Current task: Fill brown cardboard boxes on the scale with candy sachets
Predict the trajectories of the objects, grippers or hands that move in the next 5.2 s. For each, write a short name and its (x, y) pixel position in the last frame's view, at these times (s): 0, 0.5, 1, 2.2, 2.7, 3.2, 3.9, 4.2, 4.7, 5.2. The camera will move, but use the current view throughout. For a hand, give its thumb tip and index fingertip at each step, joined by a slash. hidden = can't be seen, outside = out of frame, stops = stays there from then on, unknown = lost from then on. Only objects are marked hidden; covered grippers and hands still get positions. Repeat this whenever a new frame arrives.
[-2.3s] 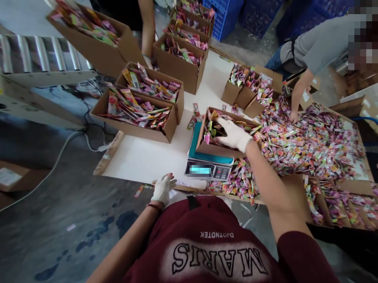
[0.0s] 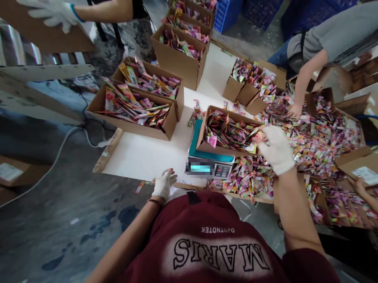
brown cardboard box of candy sachets: (230, 134) (230, 134) (230, 134) (230, 134) (230, 134) (230, 134) (216, 140) (174, 154) (116, 144) (143, 120)
brown cardboard box of candy sachets: (307, 200) (307, 200) (307, 200) (307, 200) (307, 200) (307, 200) (312, 192) (285, 170) (238, 133) (231, 132)
left hand: (172, 170)/(172, 170) (168, 173)/(168, 172) (176, 169)/(175, 169) (169, 167)/(169, 168) (167, 132)/(167, 132) (180, 128)/(183, 124) (222, 161)/(224, 164) (180, 185)/(186, 185) (126, 171)/(137, 169) (150, 133)/(153, 133)
right hand: (255, 139)/(257, 130) (280, 139)/(279, 139) (271, 151)/(273, 138) (316, 134)/(321, 133) (260, 141)/(260, 134) (223, 135)/(225, 140) (301, 184)/(306, 181) unknown

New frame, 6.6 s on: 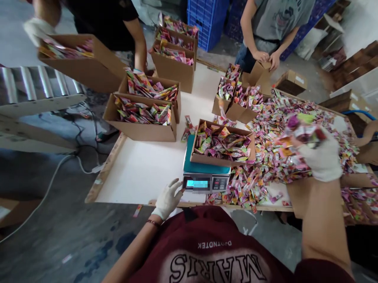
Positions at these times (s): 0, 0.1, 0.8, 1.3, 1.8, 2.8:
handful of candy sachets: (300, 135) (312, 140) hidden hidden hidden hidden
handful of candy sachets: hidden hidden hidden hidden (223, 142) (320, 138)
left hand: (182, 189)/(183, 184) (182, 190)/(183, 185) (178, 195)/(179, 190) (185, 193)/(186, 188) (176, 191)/(177, 186) (175, 147)/(175, 142)
right hand: (291, 139)/(297, 133) (303, 148)/(312, 137) (236, 149)/(230, 145) (301, 149)/(305, 137) (221, 149)/(221, 139) (301, 140)/(305, 147)

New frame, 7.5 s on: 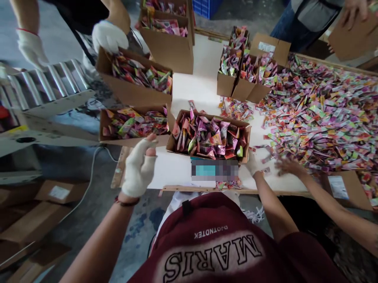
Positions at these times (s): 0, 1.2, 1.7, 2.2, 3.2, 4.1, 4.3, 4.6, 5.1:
brown cardboard box of candy sachets: (136, 126) (136, 126) (136, 118) (136, 111) stops
handful of candy sachets: hidden hidden (200, 137) (313, 112) hidden hidden hidden hidden hidden
handful of candy sachets: hidden hidden hidden hidden hidden (269, 123) (331, 95) hidden hidden
left hand: (152, 150)/(153, 136) (149, 147)/(163, 148) unknown
right hand: (246, 149)/(248, 140) (309, 132)/(332, 104) (203, 143)/(198, 139) (313, 122)/(339, 99) (327, 123)/(361, 93) (287, 131)/(275, 129) (316, 119)/(341, 87) (226, 143)/(222, 130) (250, 136)/(241, 132)

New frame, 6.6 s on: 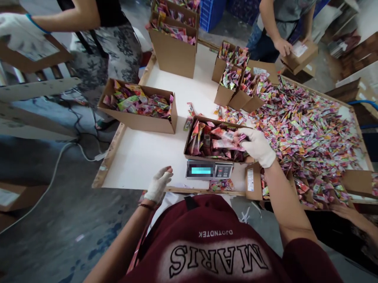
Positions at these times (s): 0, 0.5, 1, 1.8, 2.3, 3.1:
bunch of pink candy sachets: (229, 141) (246, 136) (265, 138) (263, 128) (293, 125) hidden
red candy sachet: hidden hidden hidden (245, 134) (233, 140) (228, 138)
left hand: (174, 168)/(172, 167) (223, 141)/(227, 118) (230, 137)/(230, 128) (244, 128)/(245, 129) (234, 135)/(231, 133) (193, 123)/(188, 122)
right hand: (242, 143)/(234, 140) (258, 141)/(251, 136) (271, 139)/(267, 136) (262, 133)/(260, 129) (285, 129)/(285, 125) (281, 138)/(289, 124)

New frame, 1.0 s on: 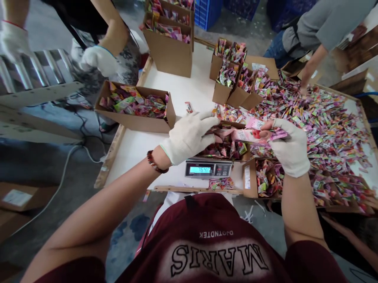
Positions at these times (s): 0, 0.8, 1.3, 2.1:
bunch of pink candy sachets: (257, 134) (253, 123) (287, 119) hidden
red candy sachet: hidden (237, 131) (226, 137) (222, 136)
left hand: (221, 135)/(221, 125) (232, 124)/(235, 125) (225, 132)/(223, 130) (182, 121)/(179, 121)
right hand: (263, 135)/(259, 132) (252, 128)/(251, 125) (278, 125)/(279, 120) (277, 134)/(286, 119)

